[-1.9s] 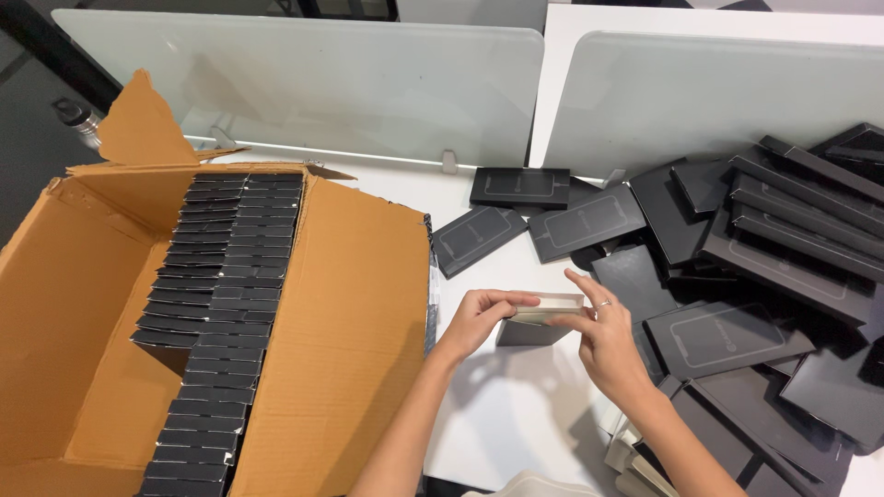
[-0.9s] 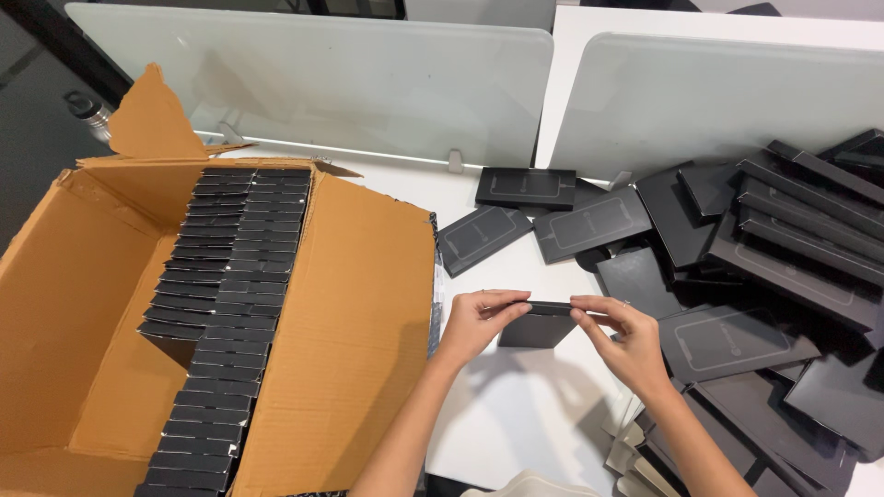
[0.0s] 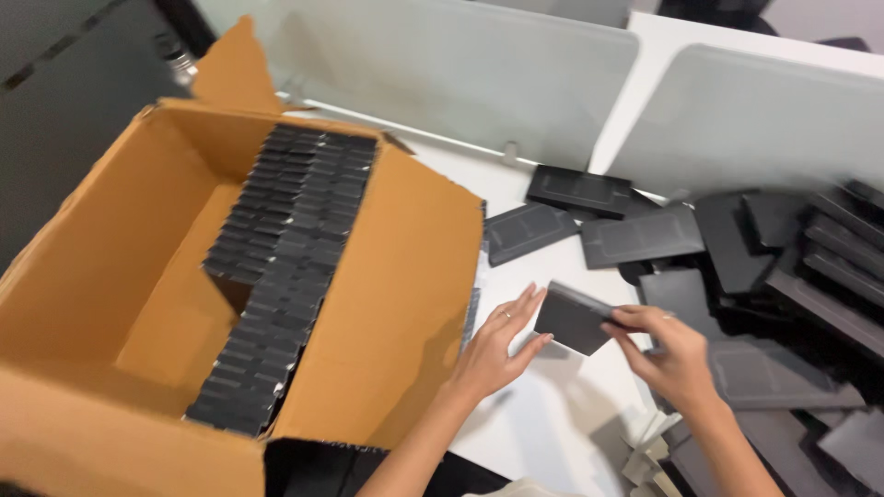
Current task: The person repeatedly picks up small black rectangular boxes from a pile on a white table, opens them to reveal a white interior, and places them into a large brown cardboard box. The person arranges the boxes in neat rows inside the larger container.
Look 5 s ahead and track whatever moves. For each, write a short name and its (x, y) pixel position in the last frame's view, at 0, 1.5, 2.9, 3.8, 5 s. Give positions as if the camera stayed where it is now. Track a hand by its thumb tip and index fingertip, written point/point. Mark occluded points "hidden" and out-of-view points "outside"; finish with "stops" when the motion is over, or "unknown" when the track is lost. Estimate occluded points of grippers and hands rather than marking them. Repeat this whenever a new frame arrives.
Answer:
small black rectangular box: (573, 319) (244, 299) (217, 293) stops
small black rectangular box: (529, 231) (529, 231) (549, 277) (576, 322) (567, 301)
left hand: (548, 337)/(542, 289) (207, 257)/(189, 254) (567, 321)/(524, 281) (572, 330)/(569, 315) (573, 302)/(569, 284)
right hand: (614, 329)/(622, 314) (313, 259)/(318, 251) (566, 343)/(571, 310) (605, 335)/(604, 315) (600, 303)/(583, 288)

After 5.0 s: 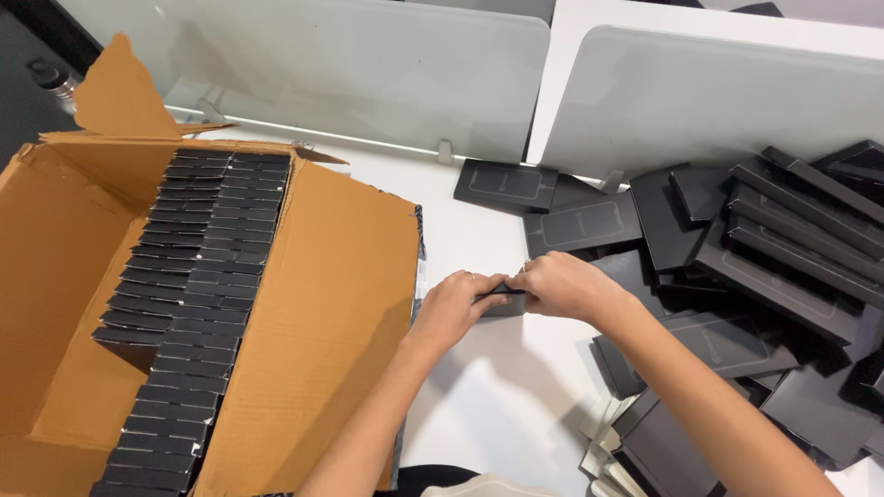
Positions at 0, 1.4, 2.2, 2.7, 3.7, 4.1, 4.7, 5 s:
left hand: (505, 302)/(501, 283) (512, 297)/(496, 252) (493, 285)/(489, 255) (461, 276)/(481, 247) (458, 269)/(477, 250) (462, 273)/(479, 254) (464, 266)/(484, 254) (465, 267)/(473, 247)
right hand: (534, 298)/(516, 285) (535, 284)/(525, 272) (532, 287)/(530, 259) (543, 284)/(536, 270) (538, 292)/(501, 292) (546, 304)/(505, 294) (549, 283)/(522, 282) (546, 281)/(528, 279)

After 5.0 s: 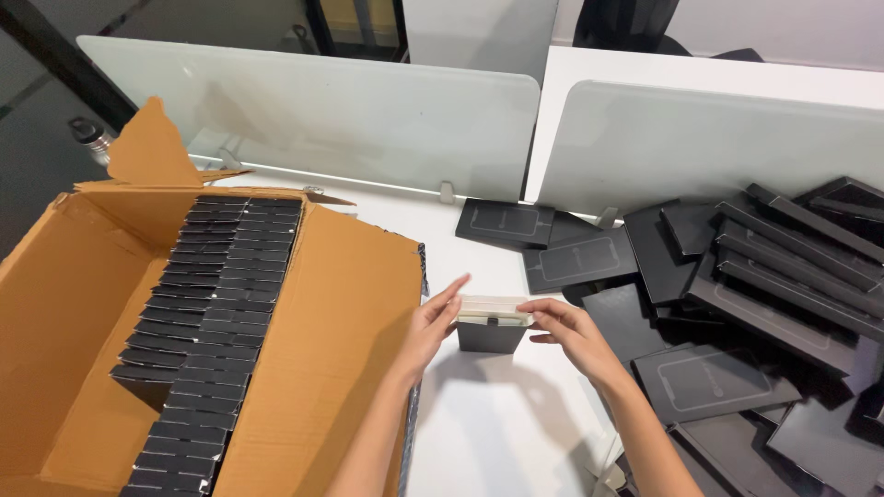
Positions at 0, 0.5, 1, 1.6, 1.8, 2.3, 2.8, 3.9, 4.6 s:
small black rectangular box: (492, 327) (492, 329) (490, 325) (490, 330) (488, 331) (487, 330) (498, 328) (151, 362) (166, 368)
left hand: (458, 299)/(467, 280) (476, 309)/(479, 291) (472, 297)/(477, 298) (473, 303)/(478, 299) (472, 316)/(477, 305) (471, 314)/(475, 304) (475, 341)/(476, 317) (4, 492)/(10, 468) (118, 395)/(102, 374)
right hand: (537, 312)/(520, 310) (518, 320)/(533, 312) (520, 331)/(492, 321) (519, 315)/(518, 312) (513, 312)/(519, 301) (508, 318)/(507, 304) (510, 334)/(512, 320) (105, 379)/(102, 361) (190, 371)/(183, 355)

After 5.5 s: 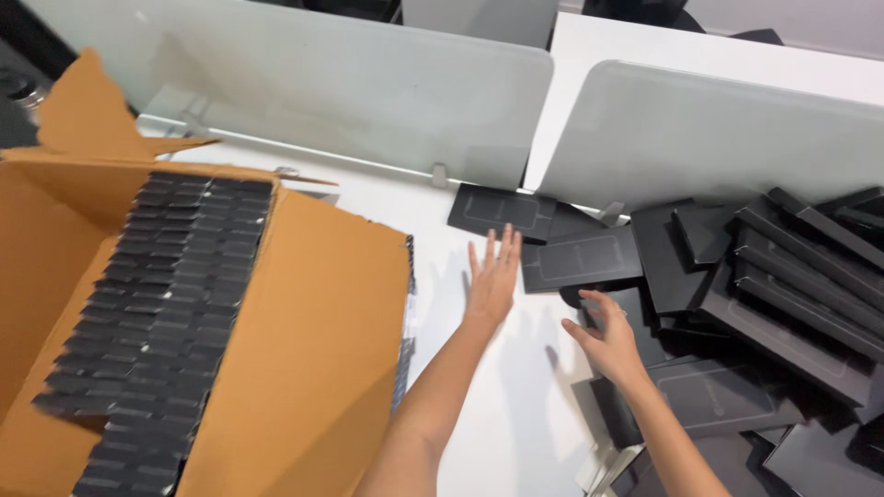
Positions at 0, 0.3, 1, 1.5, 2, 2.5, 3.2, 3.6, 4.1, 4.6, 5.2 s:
small black rectangular box: (501, 213) (506, 220) (532, 249) (529, 349) (525, 397) (547, 360) (517, 393) (526, 396) (522, 403) (519, 402) (527, 394)
left hand: (491, 286)/(513, 237) (501, 263)/(522, 222) (508, 264)/(523, 241) (503, 362)/(505, 331) (518, 399)/(518, 373) (466, 352)/(472, 340) (500, 381)/(498, 363) (513, 389)/(513, 369) (522, 401)/(518, 377) (519, 401)/(512, 370) (510, 391)/(502, 352)
right hand: (566, 323)/(584, 293) (586, 299)/(588, 283) (595, 294)/(602, 267) (569, 357)/(559, 327) (549, 400)/(541, 374) (620, 377)/(651, 341) (532, 399)/(531, 370) (549, 394)/(541, 371) (549, 391)/(542, 377) (546, 396)/(542, 376) (544, 376)/(565, 360)

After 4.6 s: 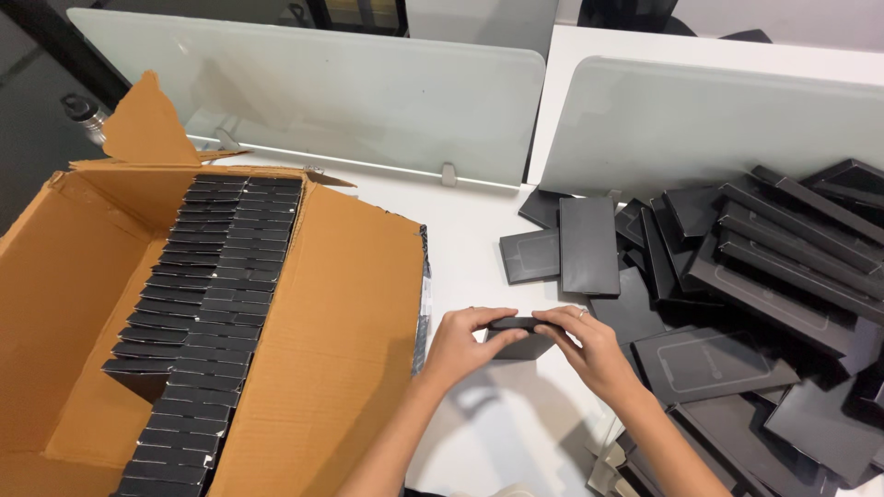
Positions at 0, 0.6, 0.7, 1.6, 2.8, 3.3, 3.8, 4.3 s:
left hand: (517, 337)/(511, 314) (510, 330)/(502, 299) (509, 326)/(501, 296) (514, 326)/(506, 298) (492, 317)/(504, 295) (493, 317)/(505, 295) (494, 320)/(506, 300) (484, 322)/(510, 300)
right hand: (541, 331)/(537, 315) (540, 319)/(559, 307) (540, 327)/(557, 302) (552, 331)/(550, 298) (570, 335)/(538, 324) (573, 345)/(541, 351) (565, 344)/(538, 336) (579, 324)/(563, 311)

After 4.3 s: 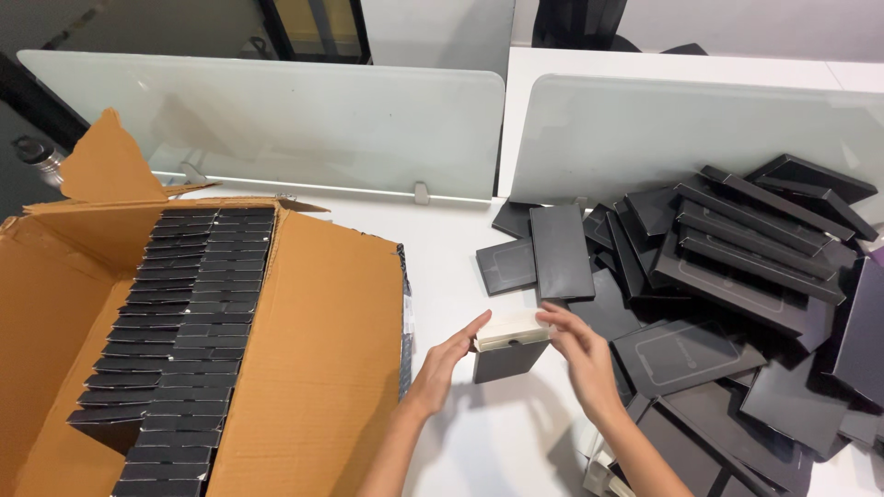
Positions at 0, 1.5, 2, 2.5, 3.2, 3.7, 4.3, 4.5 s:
small black rectangular box: (510, 349) (506, 360) (501, 366) (301, 274) (132, 423) (101, 440) stops
left hand: (463, 340)/(487, 316) (489, 348)/(491, 336) (483, 368)/(492, 347) (63, 462)/(74, 410) (87, 432)/(145, 417) (214, 389)/(204, 360) (443, 316)/(455, 288) (441, 306)/(456, 282)
right hand: (555, 334)/(538, 322) (539, 351)/(534, 337) (526, 364)/(536, 346) (372, 275)/(400, 270) (139, 419)/(140, 410) (313, 381)/(311, 345) (521, 320)/(544, 296) (535, 290)/(575, 265)

